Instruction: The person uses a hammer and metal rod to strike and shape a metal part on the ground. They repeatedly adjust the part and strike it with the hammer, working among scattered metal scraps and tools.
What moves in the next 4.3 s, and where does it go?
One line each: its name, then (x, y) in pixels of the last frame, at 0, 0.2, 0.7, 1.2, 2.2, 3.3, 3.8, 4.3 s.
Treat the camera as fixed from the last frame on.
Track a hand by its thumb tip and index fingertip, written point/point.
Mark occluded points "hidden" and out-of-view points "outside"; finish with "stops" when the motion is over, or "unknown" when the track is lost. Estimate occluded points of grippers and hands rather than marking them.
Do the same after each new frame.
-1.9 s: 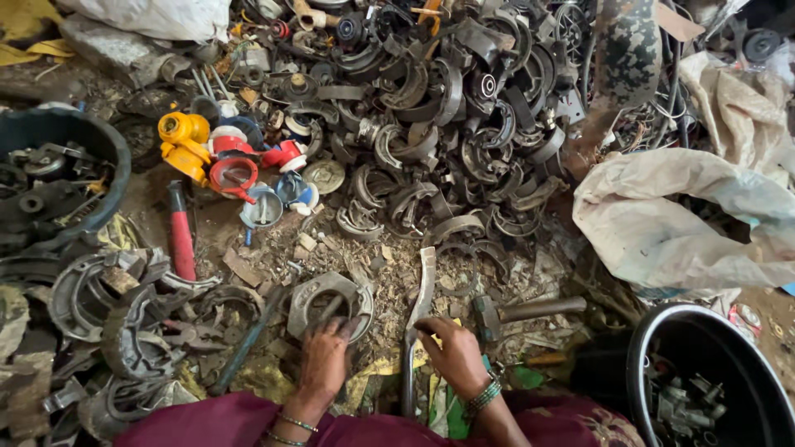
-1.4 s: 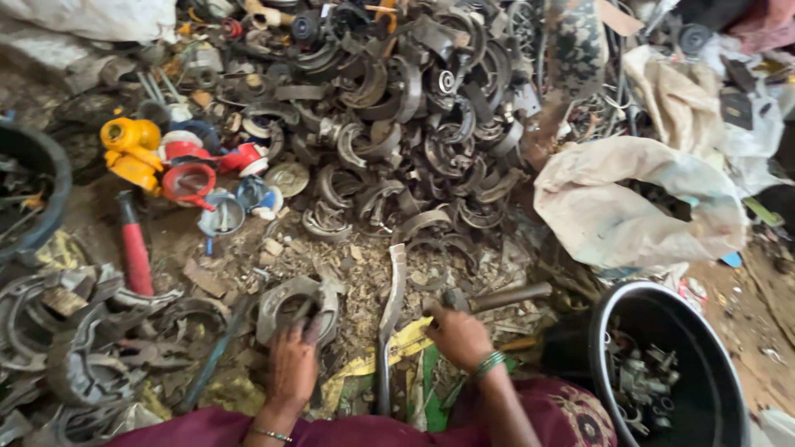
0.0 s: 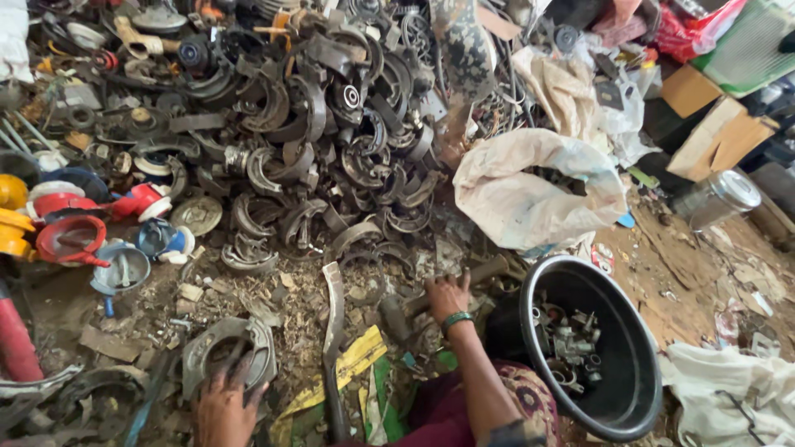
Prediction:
wooden-handled hammer: (432, 297) (432, 302) (434, 322) (435, 319) (326, 346) (371, 326) (324, 332) (294, 359)
left hand: (265, 384)/(251, 351) (265, 388)/(252, 349) (260, 387)/(246, 354) (264, 385)/(246, 354) (268, 391)/(256, 376) (262, 389)/(251, 392) (248, 386)/(246, 373) (247, 390)/(258, 391)
right hand: (432, 293)/(429, 286) (423, 304)/(424, 294) (422, 317)/(423, 318) (415, 327)/(427, 307) (335, 366)/(329, 359) (378, 344)/(369, 330) (342, 353)/(344, 347) (299, 364)/(308, 351)

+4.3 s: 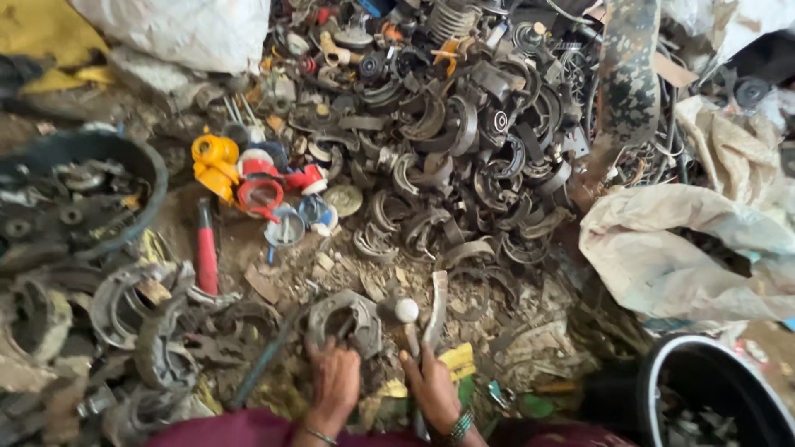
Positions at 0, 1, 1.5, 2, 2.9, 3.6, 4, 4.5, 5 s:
wooden-handled hammer: (411, 338) (467, 337) (495, 329) (443, 326) (431, 337) (399, 341) (504, 336) (479, 320) (420, 333)
curved metal brake shoe assembly: (350, 329) (351, 321) (352, 322) (353, 324) (353, 322) (347, 319) (352, 319) (353, 320) (353, 312)
left hand: (348, 353)/(355, 357) (359, 343)/(358, 341) (358, 348)/(357, 357) (365, 350)/(362, 331) (358, 359)/(357, 336) (355, 348)/(360, 340) (362, 346)/(355, 327) (365, 353)/(360, 339) (353, 349)/(355, 339)
right hand: (402, 345)/(410, 337) (438, 348)/(431, 345) (465, 349)/(460, 343) (436, 351)/(439, 344) (415, 355)/(427, 355) (398, 357)/(411, 352) (468, 353)/(465, 346) (467, 349)/(465, 342) (421, 357)/(425, 353)

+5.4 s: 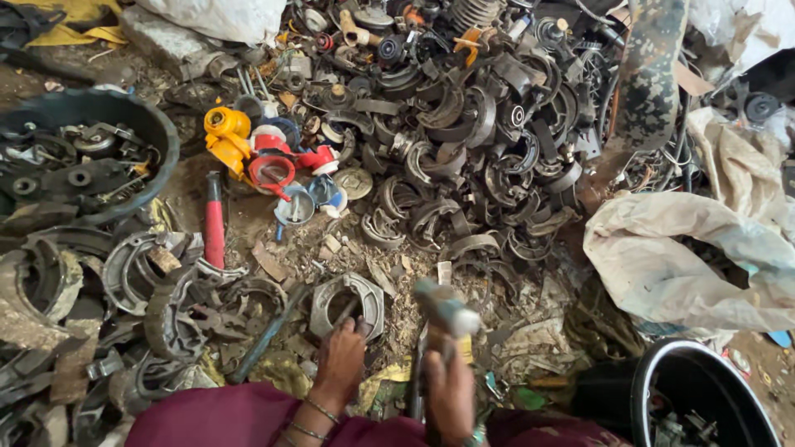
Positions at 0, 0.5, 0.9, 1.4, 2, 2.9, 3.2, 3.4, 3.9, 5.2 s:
wooden-handled hammer: (443, 332) (516, 334) (436, 328) (413, 338) (410, 346) (498, 339) (399, 346) (440, 332) (415, 344) (418, 345)
left hand: (352, 342)/(357, 322) (359, 343)/(359, 340) (360, 348)/(361, 340) (352, 336)/(353, 322) (362, 335)/(362, 317) (361, 336)/(369, 313) (361, 347)/(362, 342) (368, 336)/(367, 320) (362, 325)/(357, 304) (362, 345)/(372, 336)
right hand: (432, 355)/(433, 345) (487, 355)/(482, 340) (431, 349)/(438, 337) (407, 351)/(425, 337) (403, 356)/(414, 357) (479, 369)/(470, 359) (404, 370)/(413, 354) (437, 367)/(443, 357) (407, 359)/(420, 350) (414, 369)/(424, 363)

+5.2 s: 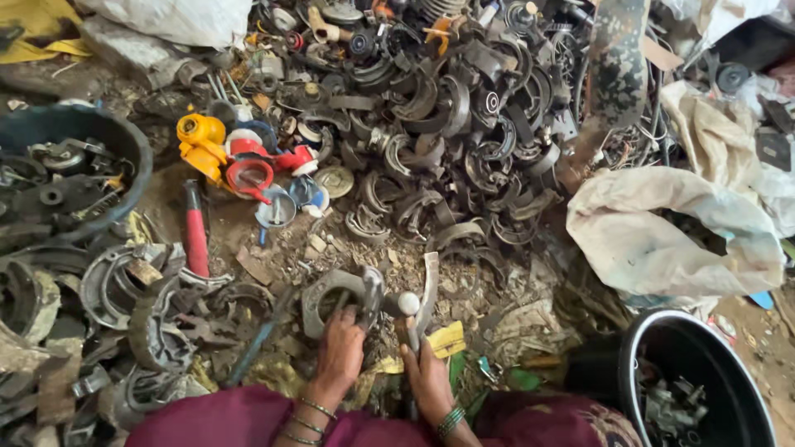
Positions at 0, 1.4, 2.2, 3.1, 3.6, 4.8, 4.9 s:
wooden-handled hammer: (410, 332) (402, 331) (449, 329) (400, 322) (391, 326) (410, 328) (407, 328)
left hand: (354, 335)/(363, 326) (362, 307)/(351, 285) (350, 335)/(352, 323) (344, 331)/(343, 323) (348, 334)/(349, 326) (348, 332)/(349, 333) (346, 330)/(347, 326)
right hand: (407, 355)/(416, 348) (397, 346)/(407, 346) (429, 346)/(431, 333) (392, 330)/(404, 319) (403, 342)/(411, 338) (405, 344)/(411, 344) (399, 337)/(411, 327)

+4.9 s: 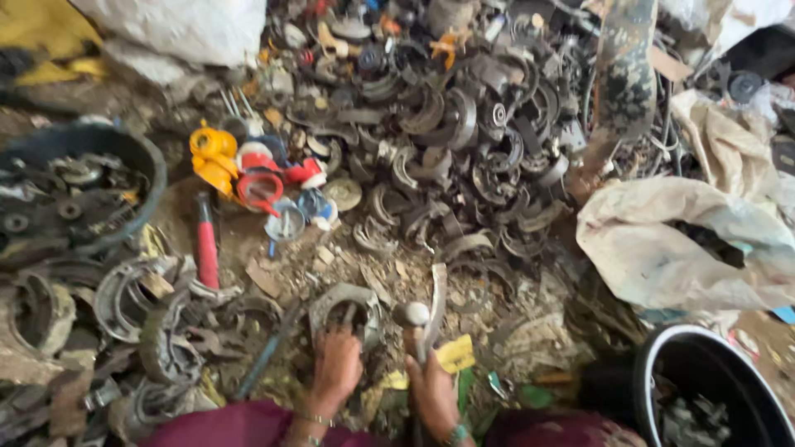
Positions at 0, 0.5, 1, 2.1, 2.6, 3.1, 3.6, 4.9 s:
wooden-handled hammer: (416, 341) (429, 339) (532, 344) (430, 336) (405, 351) (490, 351) (548, 362) (460, 330)
left hand: (355, 343)/(356, 339) (362, 356)/(356, 351) (357, 344)/(355, 341) (358, 348)/(356, 354) (348, 355)/(350, 347) (364, 347)/(361, 332) (371, 354)/(362, 335) (364, 354)/(356, 340)
right hand: (408, 351)/(419, 340) (418, 359)/(422, 357) (496, 367)/(491, 354) (430, 362)/(432, 367) (416, 372)/(421, 369) (452, 365)/(446, 369) (504, 391)/(493, 370) (447, 352)/(453, 355)

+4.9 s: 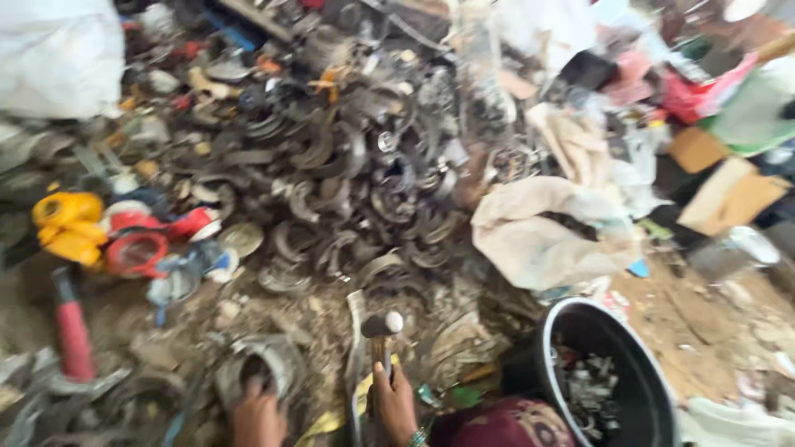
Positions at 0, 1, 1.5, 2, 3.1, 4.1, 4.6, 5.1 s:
wooden-handled hammer: (383, 351) (418, 386) (418, 386) (418, 386) (418, 386) (418, 386) hidden hidden
long curved metal rod with flattened end: (354, 366) (354, 366) (350, 377) (361, 369) (370, 369) (413, 374) (457, 362) (485, 359)
curved metal brake shoe assembly: (270, 370) (256, 367) (251, 373) (248, 379) (262, 379) stops
left hand: (288, 402)/(276, 389) (258, 371)/(246, 361) (235, 372)/(236, 369) (255, 390)/(237, 369) (255, 400)/(257, 388) (255, 405)/(256, 395) (255, 401)/(256, 399) (251, 401)/(254, 368)
right hand: (372, 376)/(379, 378) (354, 387)/(371, 377) (343, 410)/(361, 397) (366, 375)/(354, 384) (355, 400)/(361, 390) (354, 400)/(362, 396) (372, 385)/(378, 379) (392, 378)/(392, 371)

